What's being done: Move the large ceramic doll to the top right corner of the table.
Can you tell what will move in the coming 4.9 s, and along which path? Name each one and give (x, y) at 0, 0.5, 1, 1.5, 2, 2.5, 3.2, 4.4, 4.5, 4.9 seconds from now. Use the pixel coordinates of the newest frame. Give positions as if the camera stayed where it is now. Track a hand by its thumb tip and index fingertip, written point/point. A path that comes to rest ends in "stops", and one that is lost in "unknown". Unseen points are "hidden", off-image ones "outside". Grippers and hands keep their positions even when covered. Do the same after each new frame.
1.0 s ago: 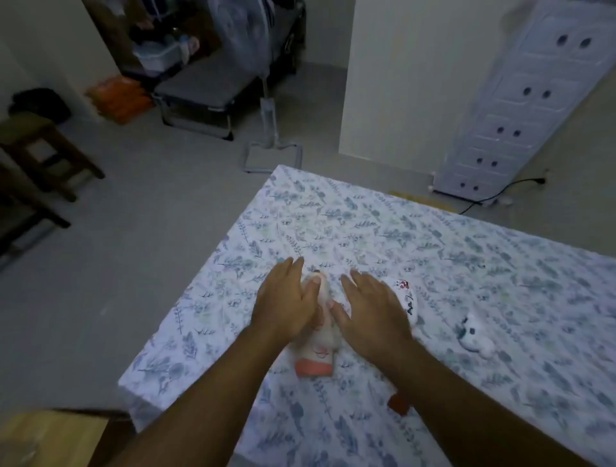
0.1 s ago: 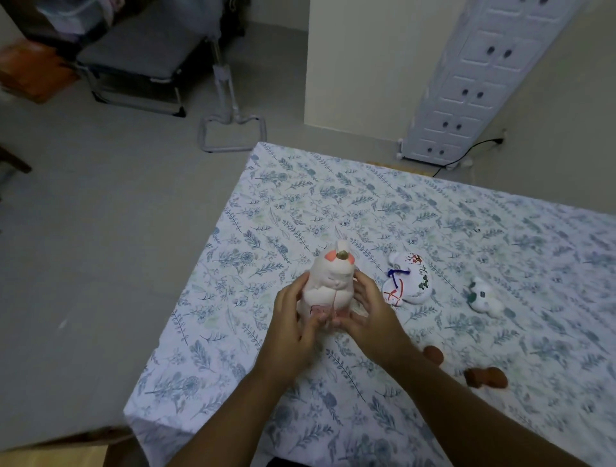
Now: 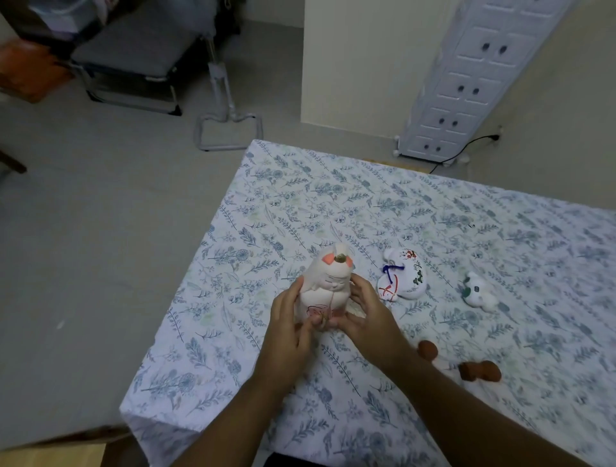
large ceramic doll: (327, 286) (332, 288) (332, 288) (332, 288) (332, 288) (332, 288) (332, 288) (435, 244) (491, 237) outside
white figurine with purple ribbon: (403, 274) (403, 274) (419, 268) (445, 273) stops
small white ceramic figurine: (478, 293) (478, 293) (473, 288) (468, 284) stops
small brown wooden figure: (426, 351) (426, 351) (426, 351) (426, 351) (426, 352) (436, 351) (436, 349) (448, 351) stops
small brown wooden figure: (479, 371) (479, 371) (479, 371) (479, 371) (478, 369) (477, 360) (476, 355) (481, 359) stops
left hand: (316, 310)/(302, 273) (419, 320)/(407, 295) (432, 282)/(412, 258) (454, 291)/(447, 254) (463, 362)/(424, 329) (446, 361)/(442, 346) (461, 366)/(448, 341) (418, 249)/(415, 228) (490, 237)/(489, 219) outside
right hand: (329, 324)/(337, 277) (454, 297)/(458, 279) (472, 304)/(484, 281) (464, 302)/(468, 267) (468, 362)/(475, 335) (477, 374)/(478, 345) (471, 371)/(467, 344) (427, 282)/(458, 227) (498, 278)/(545, 221) outside

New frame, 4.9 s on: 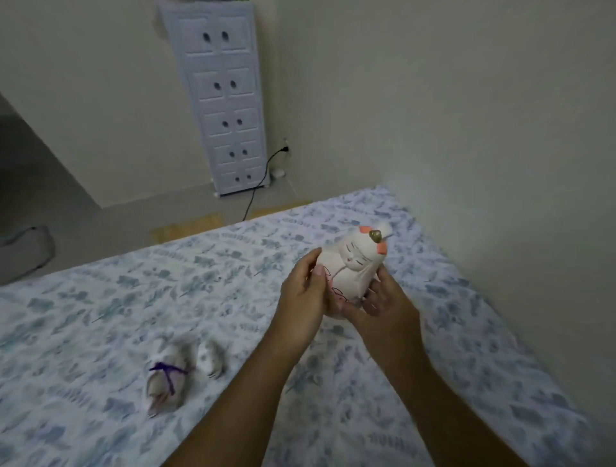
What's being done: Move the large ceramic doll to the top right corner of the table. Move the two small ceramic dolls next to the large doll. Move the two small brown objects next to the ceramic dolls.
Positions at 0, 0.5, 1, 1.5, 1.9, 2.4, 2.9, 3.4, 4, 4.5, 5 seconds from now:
large ceramic doll: (350, 266) (412, 205) (413, 204) (408, 209) stops
white figurine with purple ribbon: (167, 378) (167, 378) (167, 378) (167, 378) (167, 378) (226, 344) (400, 276) (422, 264) stops
small white ceramic figurine: (209, 357) (209, 357) (209, 357) (209, 357) (209, 357) (267, 350) (440, 292) (441, 288) (439, 297) stops
left hand: (323, 260)/(331, 246) (389, 200)/(396, 196) (394, 198)/(396, 200) (282, 282)/(270, 267) (164, 390)/(133, 360) (228, 368)/(226, 336) (394, 289)/(402, 274) (422, 280)/(415, 256) (394, 289)/(372, 261) (222, 453)/(202, 403) outside
right hand: (338, 299)/(362, 255) (400, 220)/(415, 204) (403, 218)/(419, 203) (305, 287)/(313, 262) (198, 395)/(190, 342) (256, 372)/(276, 338) (417, 297)/(441, 287) (423, 293)/(443, 287) (412, 305)/(436, 288) (253, 449)/(253, 398) outside/(220, 462)

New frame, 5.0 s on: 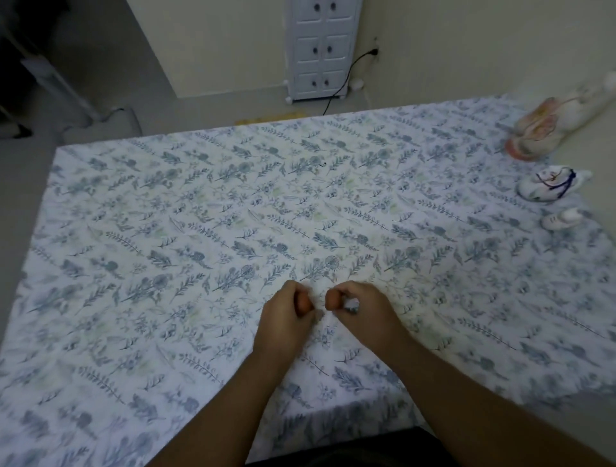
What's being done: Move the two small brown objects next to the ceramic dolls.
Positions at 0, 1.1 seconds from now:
small brown wooden figure: (303, 302) (595, 248)
small brown wooden figure: (334, 299) (584, 287)
left hand: (320, 311)/(314, 296) (589, 264)/(590, 239)
right hand: (339, 310)/(336, 301) (594, 277)/(599, 272)

